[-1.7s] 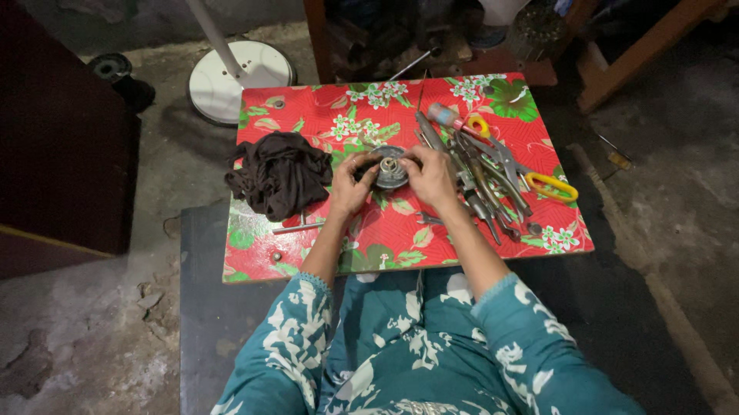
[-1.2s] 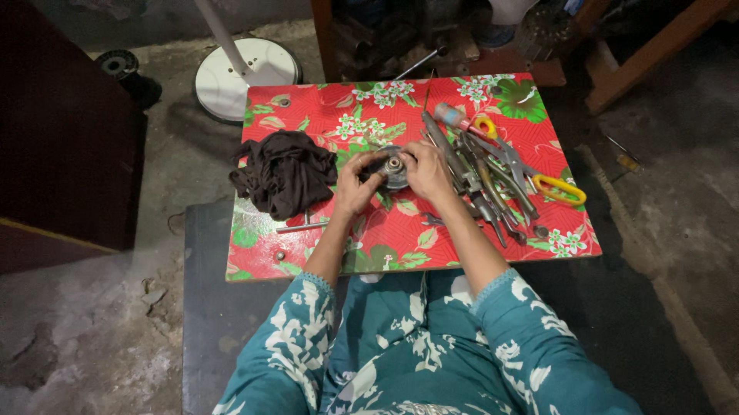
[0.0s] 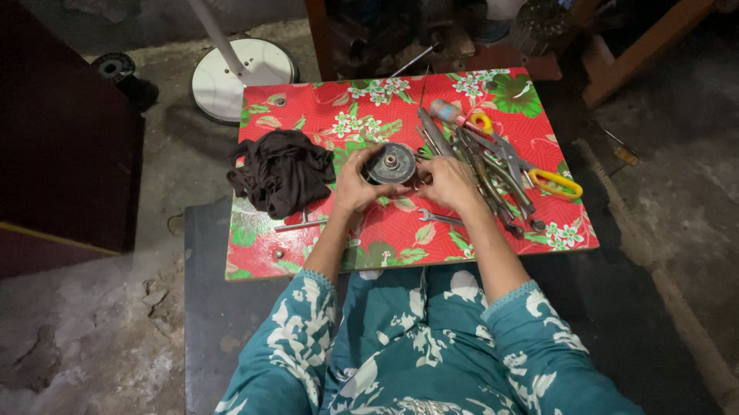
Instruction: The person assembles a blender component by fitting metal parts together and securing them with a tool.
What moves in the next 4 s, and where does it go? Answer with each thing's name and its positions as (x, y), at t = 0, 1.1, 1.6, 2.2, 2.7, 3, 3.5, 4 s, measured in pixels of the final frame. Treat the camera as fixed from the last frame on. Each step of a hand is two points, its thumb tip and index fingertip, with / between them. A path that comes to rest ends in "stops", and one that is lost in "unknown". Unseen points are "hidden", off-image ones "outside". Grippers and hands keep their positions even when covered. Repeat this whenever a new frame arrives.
right hand: (419, 197)/(422, 178) (395, 170)/(392, 153) (393, 172)/(390, 147) (384, 169)/(403, 155) (382, 166)/(399, 158) (415, 148)/(423, 140) (462, 144)/(470, 135) (474, 195)/(461, 164)

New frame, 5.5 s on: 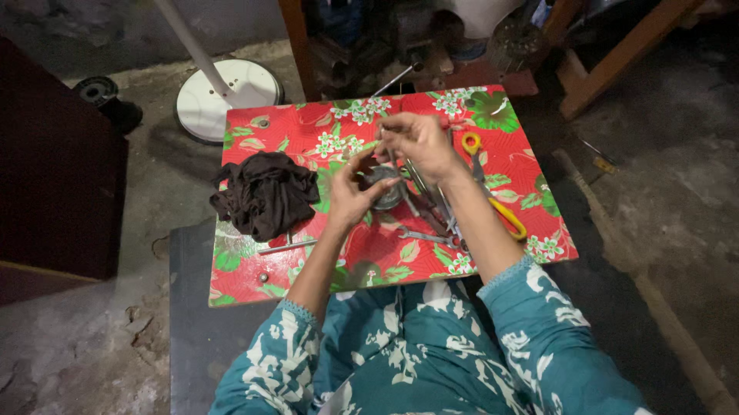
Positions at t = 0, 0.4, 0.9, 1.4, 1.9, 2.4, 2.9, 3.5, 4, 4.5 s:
T-handle socket wrench: (390, 156) (378, 173) (395, 155) (383, 156) (383, 153) (384, 155) (385, 155) (386, 151) (384, 147) (396, 148)
left hand: (391, 185)/(376, 150) (380, 166)/(370, 151) (349, 166)/(346, 158) (364, 198)/(367, 175) (388, 198)/(361, 160) (386, 197)/(363, 159) (387, 198)/(369, 163) (384, 194)/(375, 182) (383, 192)/(370, 179) (382, 195)/(372, 175)
right hand: (385, 135)/(379, 125) (415, 174)/(401, 153) (399, 148)/(404, 141) (379, 143)/(381, 137) (380, 138)/(384, 133) (382, 141)/(385, 135) (385, 142)/(385, 135) (383, 137)/(386, 134) (375, 129)/(386, 132) (392, 123)/(397, 123)

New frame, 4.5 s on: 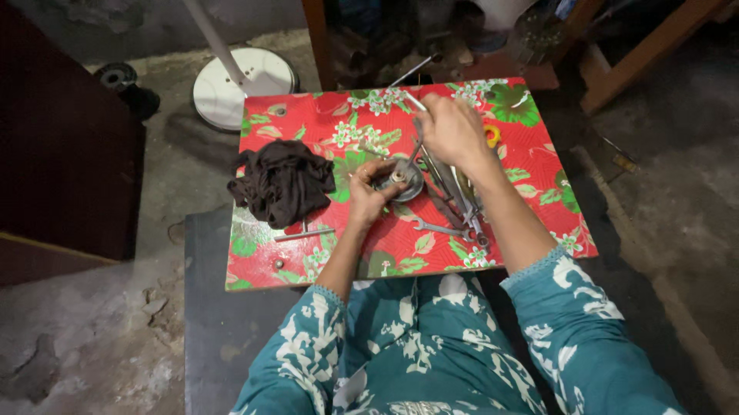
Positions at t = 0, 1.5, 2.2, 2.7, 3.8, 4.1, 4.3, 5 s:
T-handle socket wrench: (421, 138) (417, 147) (406, 148) (402, 118) (429, 144) (482, 140) (467, 166) (464, 161)
left hand: (403, 186)/(394, 166) (405, 187)/(398, 170) (404, 188)/(396, 174) (408, 189)/(380, 149) (407, 192)/(384, 151) (404, 187)/(394, 159) stops
right hand: (419, 112)/(424, 113) (413, 137)/(408, 130) (395, 139)/(387, 133) (405, 123)/(406, 122) (417, 125)/(421, 124) (484, 114)/(487, 108) (467, 142)/(472, 133) (426, 227)/(429, 215)

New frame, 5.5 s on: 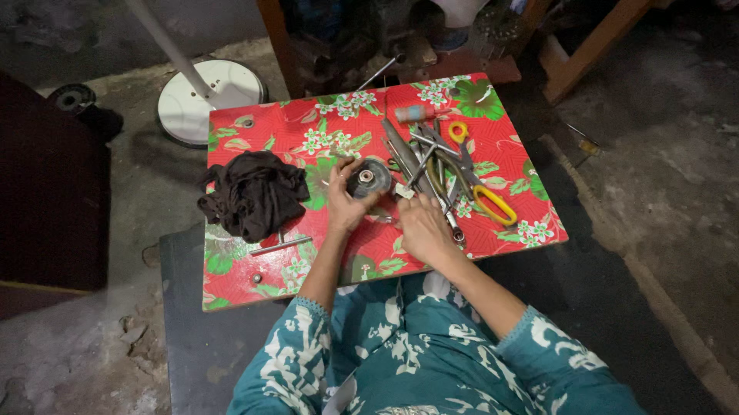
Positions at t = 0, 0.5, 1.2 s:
small open-end spanner: (413, 227) (391, 171) (384, 163)
right hand: (399, 225)/(405, 214) (388, 172)/(389, 164) (381, 171)/(379, 165)

